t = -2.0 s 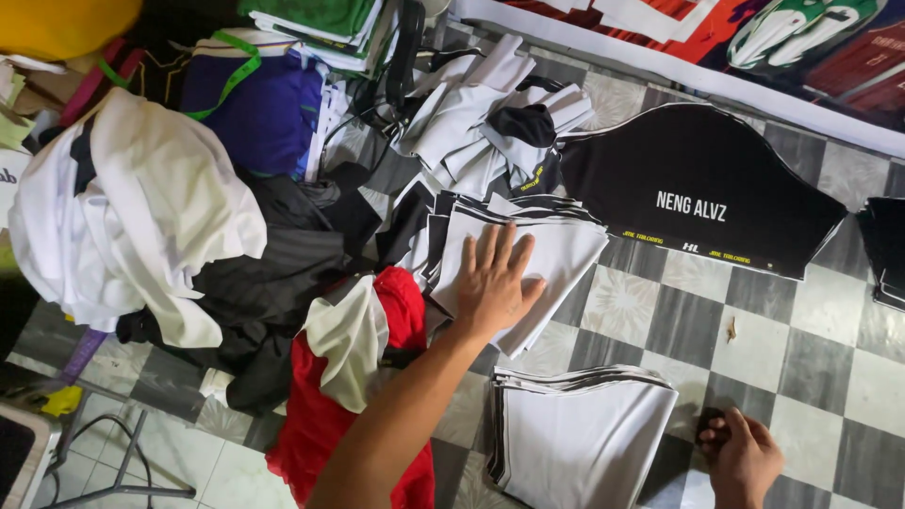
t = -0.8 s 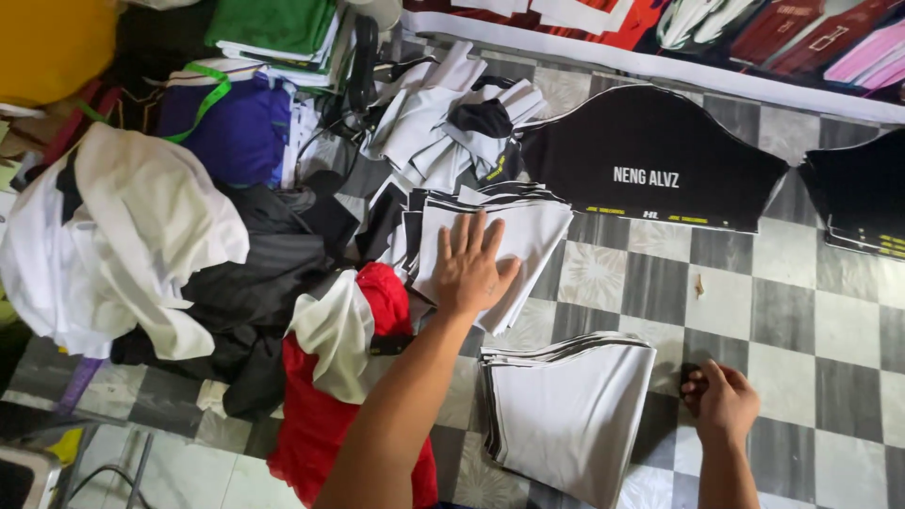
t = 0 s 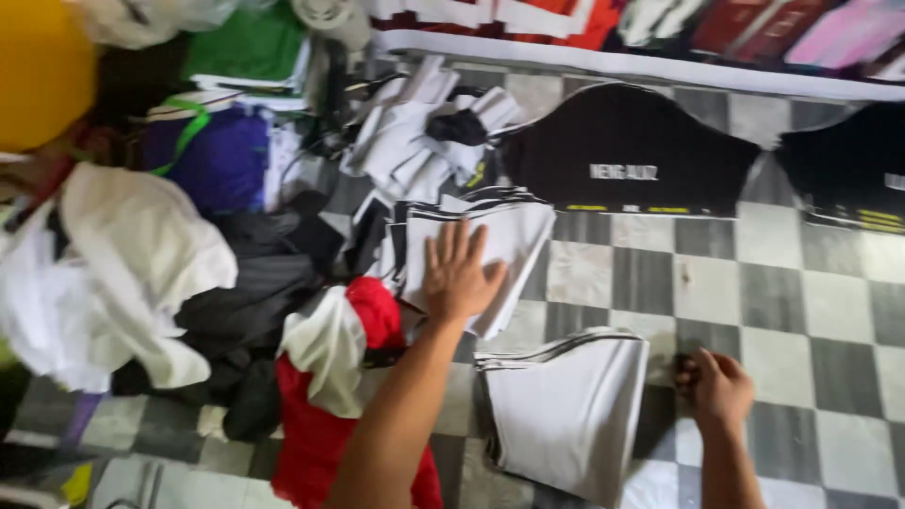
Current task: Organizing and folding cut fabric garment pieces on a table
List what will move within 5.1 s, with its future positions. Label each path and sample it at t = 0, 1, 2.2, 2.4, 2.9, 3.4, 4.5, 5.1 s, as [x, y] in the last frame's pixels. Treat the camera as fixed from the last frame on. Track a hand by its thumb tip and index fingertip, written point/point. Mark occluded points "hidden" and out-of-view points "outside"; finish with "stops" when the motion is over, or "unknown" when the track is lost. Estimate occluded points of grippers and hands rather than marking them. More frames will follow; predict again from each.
plain black sleeve piece, size L, white reverse: [458, 137] [458, 137] [466, 138] [455, 105] [496, 211] [657, 368] [755, 483] outside
left hand: [503, 263]/[482, 224] [502, 263]/[481, 225] [447, 123]/[452, 129] [439, 64]/[442, 72] [482, 122]/[503, 113] [640, 316]/[643, 286] [810, 468]/[814, 426] outside
right hand: [698, 350]/[693, 355] [697, 349]/[694, 358] [699, 348]/[694, 355] [698, 350]/[694, 358] [642, 296]/[651, 288] [706, 302]/[681, 326] [808, 382]/[824, 374] outside

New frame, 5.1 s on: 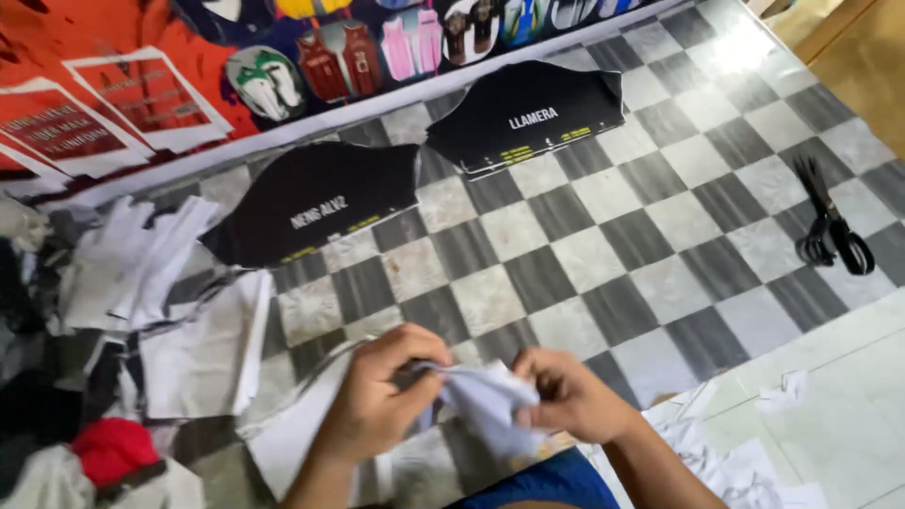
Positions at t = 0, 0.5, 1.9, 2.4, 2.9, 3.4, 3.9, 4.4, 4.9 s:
plain black sleeve piece, size L, white reverse: [484, 400] [507, 271] [571, 289] [569, 298] [569, 315] stops
black sleeve piece printed LLAMERA: [527, 113] [527, 113] [527, 113] [527, 113] [518, 118] [525, 125] [556, 158] [563, 285] [564, 286]
left hand: [439, 364]/[444, 358] [438, 266]/[444, 253] [467, 297]/[460, 295] [498, 284]/[489, 264] [471, 153]/[468, 148] [468, 149]/[468, 147] [466, 173]/[459, 169] [486, 323]/[482, 311] [481, 335]/[475, 325]
right hand: [512, 412]/[516, 390] [645, 246]/[640, 232] [667, 322]/[669, 314] [659, 252]/[662, 242] [613, 111]/[615, 112] [625, 106]/[629, 107] [664, 135]/[665, 135] [677, 289]/[685, 284] [682, 303]/[691, 297]

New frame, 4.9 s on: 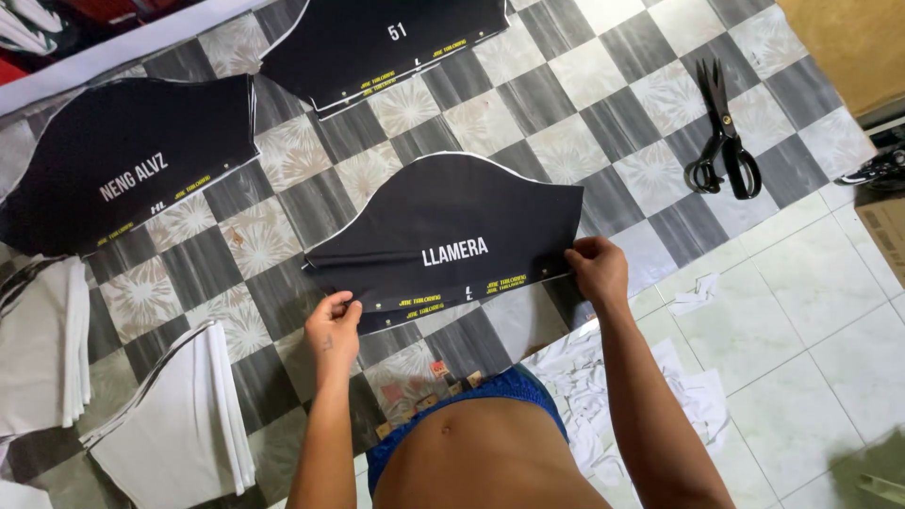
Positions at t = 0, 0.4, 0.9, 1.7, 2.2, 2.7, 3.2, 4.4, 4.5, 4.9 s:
plain black sleeve piece, size L, white reverse: [424, 317] hidden hidden hidden hidden [477, 244] [437, 237] [431, 246] stops
black sleeve piece printed LLAMERA: [452, 236] [454, 235] [452, 238] [438, 240] [453, 242] [396, 261] [357, 274] [348, 278] [344, 278] [336, 275]
left hand: [357, 303]/[349, 293] [364, 314]/[346, 298] [368, 325]/[350, 308] [494, 296]/[496, 291] [567, 279]/[567, 276] [451, 305]/[446, 301] [387, 319]/[377, 319] [376, 326]/[377, 336] stops
right hand: [565, 252]/[576, 243] [567, 253]/[579, 245] [563, 254]/[575, 245] [559, 202]/[568, 185] [577, 202]/[580, 198] [422, 222]/[419, 201] [365, 256]/[362, 237] [347, 253]/[344, 246] [345, 253]/[344, 248] [341, 257]/[336, 255]

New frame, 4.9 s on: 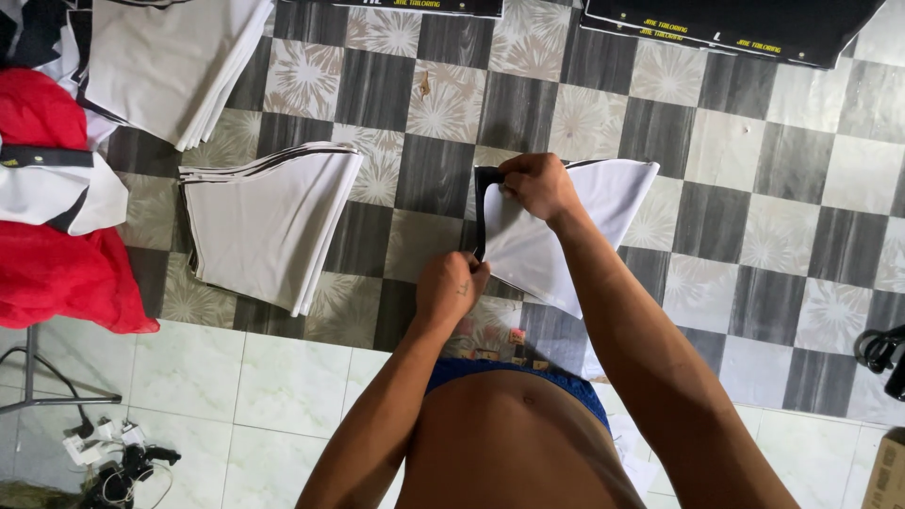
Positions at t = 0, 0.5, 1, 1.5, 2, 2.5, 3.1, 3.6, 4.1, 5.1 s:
plain black sleeve piece, size L, white reverse: [583, 226] [574, 225] [568, 224] [563, 227] [493, 244] [438, 258] [409, 238] [330, 238] [274, 231] [276, 224]
stack of folded white sleeve pieces: [266, 226] [266, 226] [266, 226] [266, 226] [266, 226] [280, 232] [280, 232] [234, 236] stops
left hand: [489, 269]/[480, 276] [496, 251]/[483, 237] [488, 256]/[479, 258] [536, 239]/[534, 201] [492, 252]/[484, 206] [312, 193]/[279, 151] [309, 197]/[268, 177] [262, 201]/[218, 181] [181, 143]/[135, 99] [52, 56]/[43, 45]
right hand: [506, 180]/[498, 172] [512, 173]/[502, 170] [493, 175]/[486, 173] [604, 196]/[623, 170] [516, 217]/[539, 181] [444, 237]/[479, 193] [438, 237]/[477, 193] [367, 236]/[403, 189] [353, 233]/[382, 187] [359, 230]/[384, 185]

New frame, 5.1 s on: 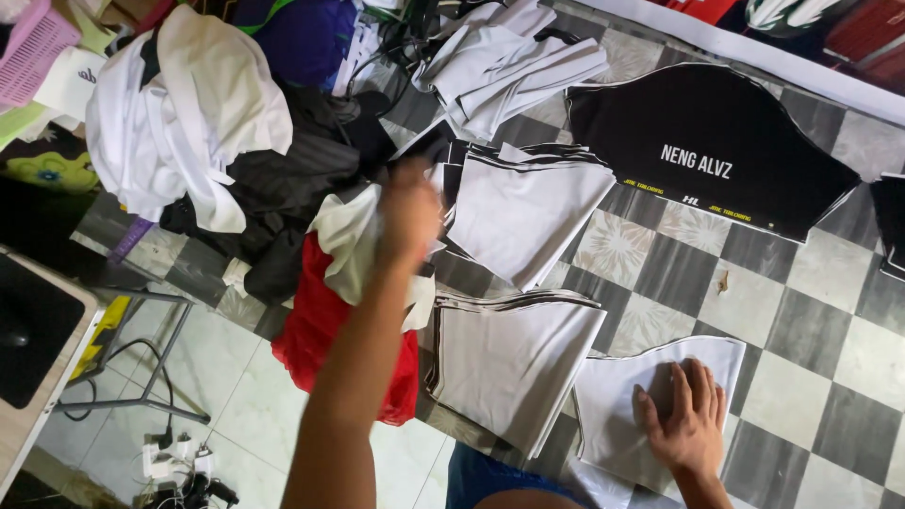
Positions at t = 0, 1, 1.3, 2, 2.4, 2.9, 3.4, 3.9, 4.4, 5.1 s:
plain black sleeve piece, size S: [424, 153] [441, 162] [478, 206] [491, 215] [486, 207] [487, 205] [563, 226] [642, 266] [767, 342] [860, 370]
left hand: [435, 189]/[428, 179] [472, 189]/[486, 190] [549, 277]/[551, 262] [477, 261]/[478, 230] [529, 260]/[525, 247] [509, 242]/[518, 232] [573, 250]/[575, 228] [574, 302]/[570, 298] [738, 345]/[735, 336] [864, 437]/[887, 410]
right hand: [643, 400]/[678, 365] [623, 354]/[647, 325] [544, 296]/[560, 246] [581, 266]/[566, 251] [585, 256]/[571, 239] [577, 255]/[575, 241] [583, 235]/[575, 222] [747, 277]/[761, 282] outside outside

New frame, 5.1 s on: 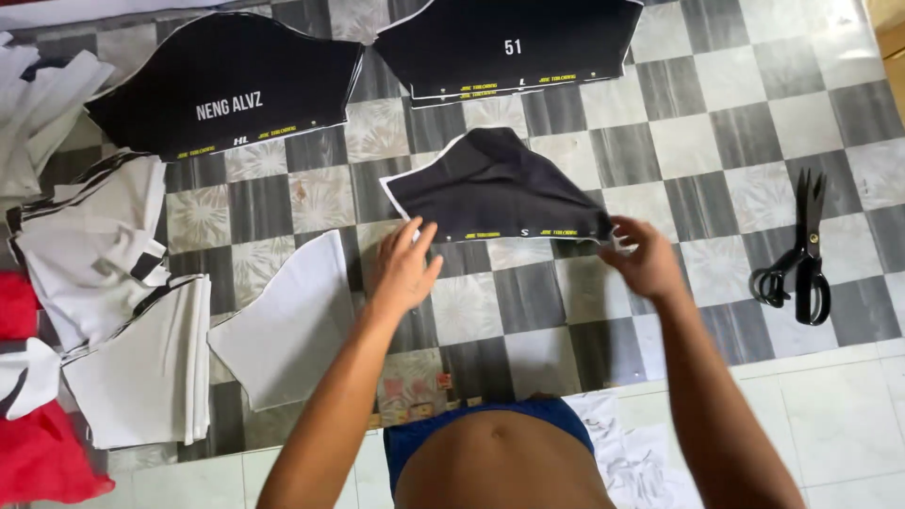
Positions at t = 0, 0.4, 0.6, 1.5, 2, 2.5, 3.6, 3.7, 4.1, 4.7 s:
plain black sleeve piece, size S: [502, 191] [491, 197] [509, 220] [507, 215] [557, 236] stops
black sleeve piece with yellow print, white reverse: [99, 269] [99, 269] [99, 269] [99, 269] [99, 269] [99, 270] outside outside outside outside
left hand: [433, 254]/[433, 224] [427, 246]/[425, 244] [413, 236]/[412, 228] [419, 268]/[417, 256] [270, 276]/[269, 269] [85, 270]/[90, 265] outside outside outside outside
right hand: [597, 253]/[609, 219] [593, 232]/[603, 230] [635, 229]/[635, 231] [615, 248]/[626, 235] [512, 242]/[513, 235] [496, 284]/[496, 288] [382, 286]/[388, 282] [384, 292]/[389, 288] [346, 249]/[351, 251] [312, 301]/[320, 295]

